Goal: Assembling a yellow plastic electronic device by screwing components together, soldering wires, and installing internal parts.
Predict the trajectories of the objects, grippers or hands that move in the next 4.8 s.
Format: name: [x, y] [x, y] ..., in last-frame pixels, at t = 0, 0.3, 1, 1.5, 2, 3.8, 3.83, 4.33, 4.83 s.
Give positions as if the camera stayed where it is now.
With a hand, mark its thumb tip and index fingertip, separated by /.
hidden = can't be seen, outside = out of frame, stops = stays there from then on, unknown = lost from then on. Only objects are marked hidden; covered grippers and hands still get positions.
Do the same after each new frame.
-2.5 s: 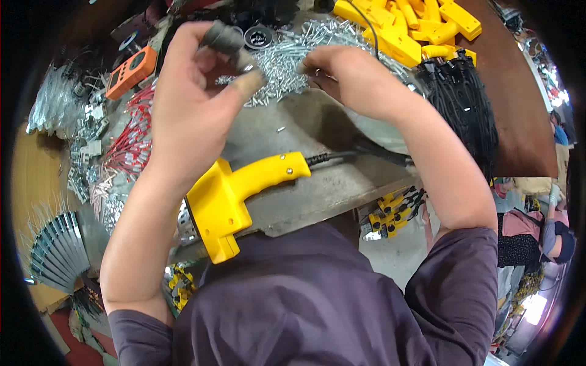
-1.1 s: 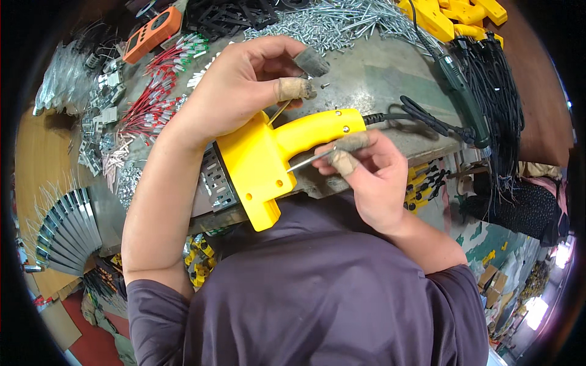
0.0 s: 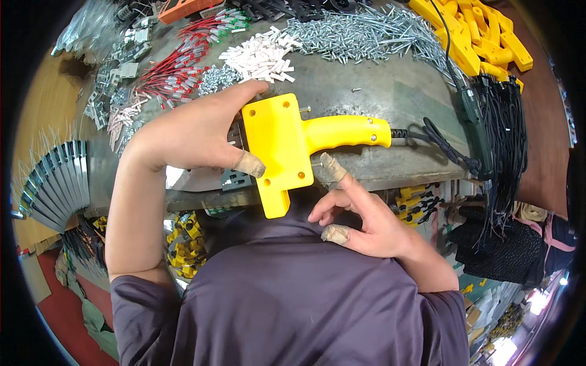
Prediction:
yellow pipe welder with metal heating plate and cord: [282, 145] [294, 143] [282, 147] [286, 148] [290, 152] [315, 125] stops
dark green electric screwdriver: [475, 130] [475, 130] [512, 109] [500, 169] [490, 153] [383, 312] [383, 310] [393, 325] [332, 322]
left hand: [252, 171]/[264, 85] [266, 170]/[274, 92] [273, 149]/[264, 87] [276, 147]/[262, 86] [272, 152]/[266, 91] [287, 125]/[271, 78] [287, 125]/[272, 78] [287, 126]/[274, 80] [289, 134]/[274, 79]
right hand: [326, 235]/[326, 159] [330, 242]/[323, 168] [505, 128]/[518, 112] [522, 177]/[473, 144] [490, 163]/[478, 106] outside/[353, 226] outside/[344, 200] [331, 350]/[304, 222] [246, 274]/[256, 234]

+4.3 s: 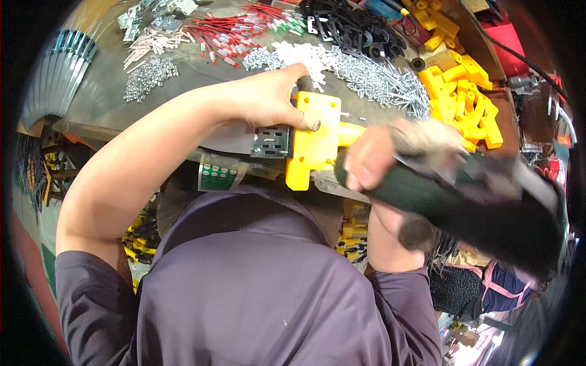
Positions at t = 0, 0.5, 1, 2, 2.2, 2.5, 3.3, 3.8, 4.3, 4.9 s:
yellow pipe welder with metal heating plate and cord: [317, 135] [311, 133] [317, 134] [317, 137] [318, 137] [317, 135] [306, 141] [309, 140] [311, 140] [305, 140]
dark green electric screwdriver: [449, 201] [425, 199] [470, 171] [453, 84] [450, 81] [433, 59] [414, 139] [413, 142] [410, 138] [407, 139]
left hand: [304, 122]/[304, 83] [306, 127]/[303, 83] [311, 129]/[301, 87] [312, 132]/[302, 95] [315, 133]/[304, 95] [310, 130]/[301, 96] [286, 140]/[289, 92] [287, 139]/[291, 91] [286, 138]/[289, 88] [166, 79]/[184, 59]
right hand: [404, 247]/[396, 149] [352, 174]/[331, 164] [406, 114]/[343, 78] [475, 99]/[391, 26] [463, 87]/[395, 29] [444, 80]/[374, 26] [448, 137]/[432, 128] [443, 139]/[430, 132] [444, 135]/[426, 125] [441, 137]/[425, 126]

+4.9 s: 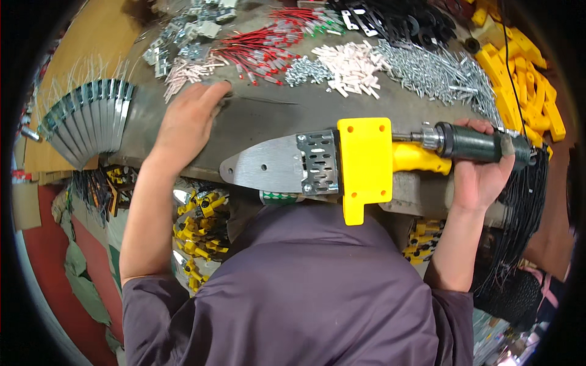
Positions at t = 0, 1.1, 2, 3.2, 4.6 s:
dark green electric screwdriver: [474, 145] [477, 147] [510, 160] stops
left hand: [213, 108]/[225, 87] [290, 148]/[299, 109] [280, 139]/[290, 96] [289, 152]/[293, 127] [273, 138]/[272, 97]
right hand: [509, 144]/[492, 130] [517, 147]/[501, 131] [483, 149]/[489, 133] unknown

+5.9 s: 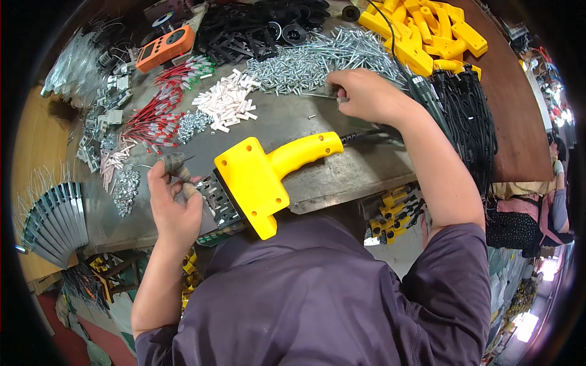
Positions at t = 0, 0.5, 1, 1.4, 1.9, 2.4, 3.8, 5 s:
dark green electric screwdriver: [425, 102] [425, 102] [430, 104] [486, 92] [367, 103] [366, 99] [355, 109] [379, 151]
long silver screw: [318, 95] [282, 146] hidden hidden hidden hidden hidden hidden
left hand: [189, 192]/[166, 155] [188, 191]/[165, 158] [187, 194]/[164, 162] [192, 194]/[170, 166] [199, 196]/[174, 167] [202, 193]/[182, 165] [213, 188]/[205, 174] [217, 184]/[205, 166]
right hand: [347, 102]/[334, 88] [317, 146]/[301, 132] [434, 124]/[448, 102] [481, 92]/[473, 73] [406, 81]/[386, 78] [413, 80]/[389, 74] [398, 86]/[375, 86] [419, 130]/[397, 128]

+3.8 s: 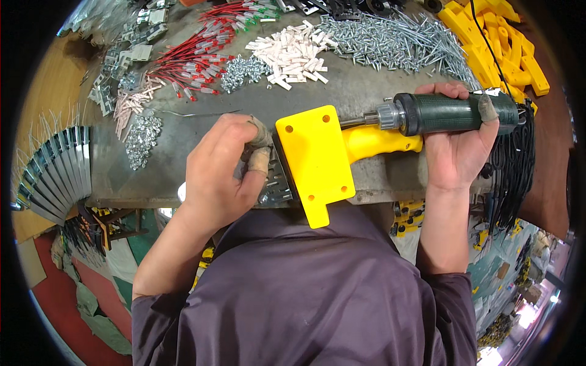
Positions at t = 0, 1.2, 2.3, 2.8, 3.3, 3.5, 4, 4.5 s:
dark green electric screwdriver: [449, 113] [454, 164] [453, 166] [450, 167] [450, 169] stops
left hand: [259, 153]/[258, 135] [265, 148]/[258, 125] [266, 200]/[277, 186] [264, 191]/[269, 175] [276, 202]/[276, 188] [276, 201]/[271, 189] [272, 199]/[276, 188] [269, 196]/[270, 193]
right hand: [490, 107]/[469, 96] [493, 156]/[472, 144] [493, 159]/[471, 143] [492, 162]/[470, 146] stops

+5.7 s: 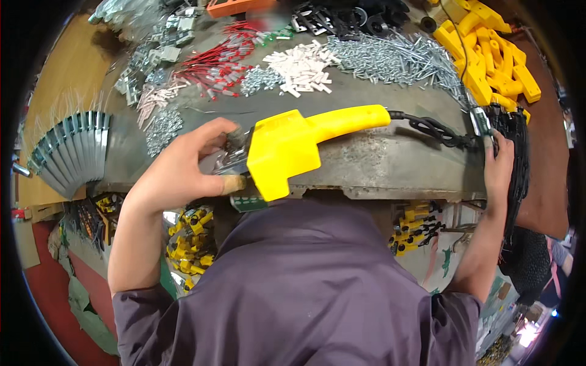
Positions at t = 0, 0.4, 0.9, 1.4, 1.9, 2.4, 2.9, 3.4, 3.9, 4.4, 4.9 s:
yellow pipe welder with metal heating plate and cord: [284, 151] [284, 159] [247, 138] [231, 102] [229, 89] [235, 85] [235, 85] [235, 85] [235, 85] [249, 94] [240, 99]
dark green electric screwdriver: [484, 131] [475, 121] [475, 121] [475, 121] [475, 121] [475, 121] [475, 121] [475, 121] [475, 121] [475, 121] hidden
round black dial knob: [428, 24] [428, 24] [428, 24] hidden hidden hidden hidden [376, 55] [266, 121] [253, 73] [233, 89]
left hand: [234, 184]/[235, 134] [238, 199]/[235, 149] [203, 184]/[186, 157] [225, 191]/[205, 144] [227, 183]/[207, 136] [198, 167]/[186, 136] [189, 153]/[179, 125] [195, 162]/[172, 132] [251, 129]/[235, 90] [235, 167]/[223, 134] [236, 169]/[226, 134]
right hand: [486, 143]/[495, 133] [466, 144]/[467, 125] unknown

